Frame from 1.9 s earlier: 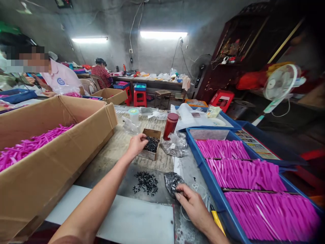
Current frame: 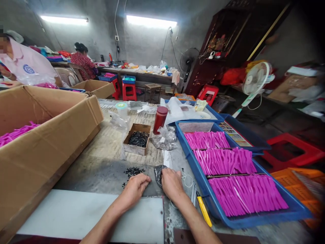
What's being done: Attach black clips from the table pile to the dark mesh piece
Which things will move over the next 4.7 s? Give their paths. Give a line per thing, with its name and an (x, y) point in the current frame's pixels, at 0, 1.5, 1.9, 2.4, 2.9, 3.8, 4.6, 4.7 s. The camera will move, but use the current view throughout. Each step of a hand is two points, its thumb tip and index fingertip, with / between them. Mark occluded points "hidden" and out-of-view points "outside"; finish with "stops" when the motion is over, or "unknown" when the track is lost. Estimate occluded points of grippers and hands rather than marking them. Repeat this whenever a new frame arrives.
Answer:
small black clip: (150, 180) (153, 181) (153, 180) (153, 181) (152, 183) (153, 184) (155, 186) (155, 185)
left hand: (147, 182)/(152, 185) (149, 184)/(154, 185) (151, 184)/(155, 182) stops
right hand: (165, 174)/(163, 176) (166, 176)/(162, 178) (166, 177)/(163, 176) (166, 179)/(162, 178) (167, 180)/(161, 177) (163, 184)/(160, 181) (159, 188)/(156, 186) (159, 188)/(156, 186)

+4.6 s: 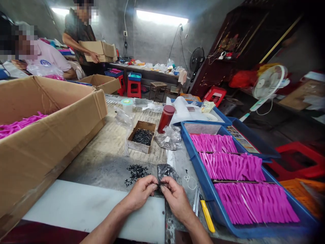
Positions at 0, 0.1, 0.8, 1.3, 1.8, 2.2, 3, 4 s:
small black clip: (158, 185) (159, 185) (159, 184) (159, 184) (159, 184) (159, 184) (142, 133) hidden
right hand: (162, 187)/(160, 185) (163, 187)/(160, 185) (163, 187)/(160, 185) (162, 187)/(159, 186) (161, 188)/(159, 185) (160, 188)/(158, 184) (169, 185)/(166, 182) (172, 176)/(167, 176)

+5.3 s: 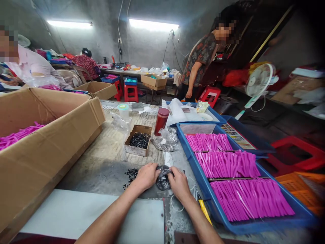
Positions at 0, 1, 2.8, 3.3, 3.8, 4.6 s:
small dark crinkled plastic bag: (164, 178) (166, 175) (165, 169) (165, 169) (165, 171) (162, 175)
left hand: (158, 170)/(159, 168) (161, 174)/(163, 169) (140, 172)/(141, 173) unknown
right hand: (171, 173)/(167, 173) (172, 173)/(170, 165) (166, 174)/(166, 174) (166, 174)/(167, 174) (168, 172)/(166, 173) (168, 176)/(168, 179)

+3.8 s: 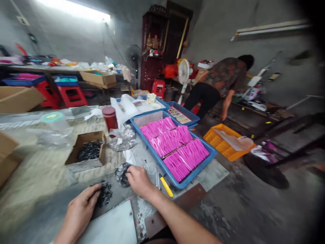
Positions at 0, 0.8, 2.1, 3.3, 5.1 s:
small black clip: hidden (105, 197) (108, 198) (117, 196) (119, 199)
left hand: (99, 193)/(102, 188) (103, 201)/(106, 199) (106, 203)/(108, 202) (119, 198)/(119, 200) (118, 200)/(119, 202)
right hand: (128, 173)/(126, 175) (126, 178)/(127, 181) (124, 183)/(125, 180) (122, 189)/(124, 190) (122, 194)/(126, 199)

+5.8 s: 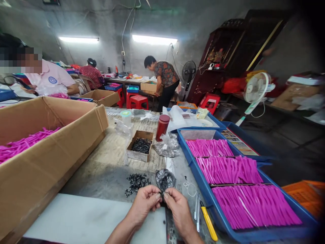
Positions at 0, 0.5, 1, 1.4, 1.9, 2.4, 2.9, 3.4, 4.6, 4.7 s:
small black clip: (162, 194) (163, 194) (162, 194) (161, 195) (161, 196) (156, 186) (143, 143) hidden hidden hidden
left hand: (162, 194)/(161, 197) (163, 195)/(161, 198) (163, 195)/(161, 198) (161, 197)/(161, 202) (162, 197)/(162, 202) (156, 188)/(155, 190) (141, 147)/(143, 144) (141, 188)/(144, 192) (145, 194)/(147, 198) (145, 195)/(147, 199)
right hand: (163, 193)/(164, 200) (164, 192)/(164, 200) (164, 193)/(165, 200) (163, 194)/(165, 202) (163, 195)/(163, 202) (164, 193)/(163, 195) (169, 194)/(166, 195) (171, 194)/(168, 195) (171, 191)/(169, 193) (172, 188)/(170, 189)

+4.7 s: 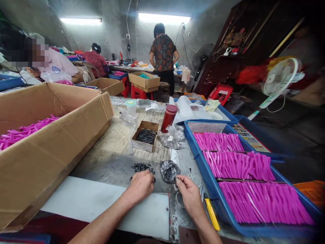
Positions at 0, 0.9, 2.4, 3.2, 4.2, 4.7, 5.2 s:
small black clip: (154, 179) (154, 178) (157, 178) (164, 181) (165, 184) stops
left hand: (149, 183)/(150, 187) (149, 179)/(152, 182) (157, 178)/(155, 181) (163, 183)/(163, 188) (163, 185)/(161, 189) stops
right hand: (177, 179)/(174, 179) (171, 173)/(169, 175) (174, 172)/(169, 170) (165, 182)/(164, 183) (168, 181)/(168, 186) stops

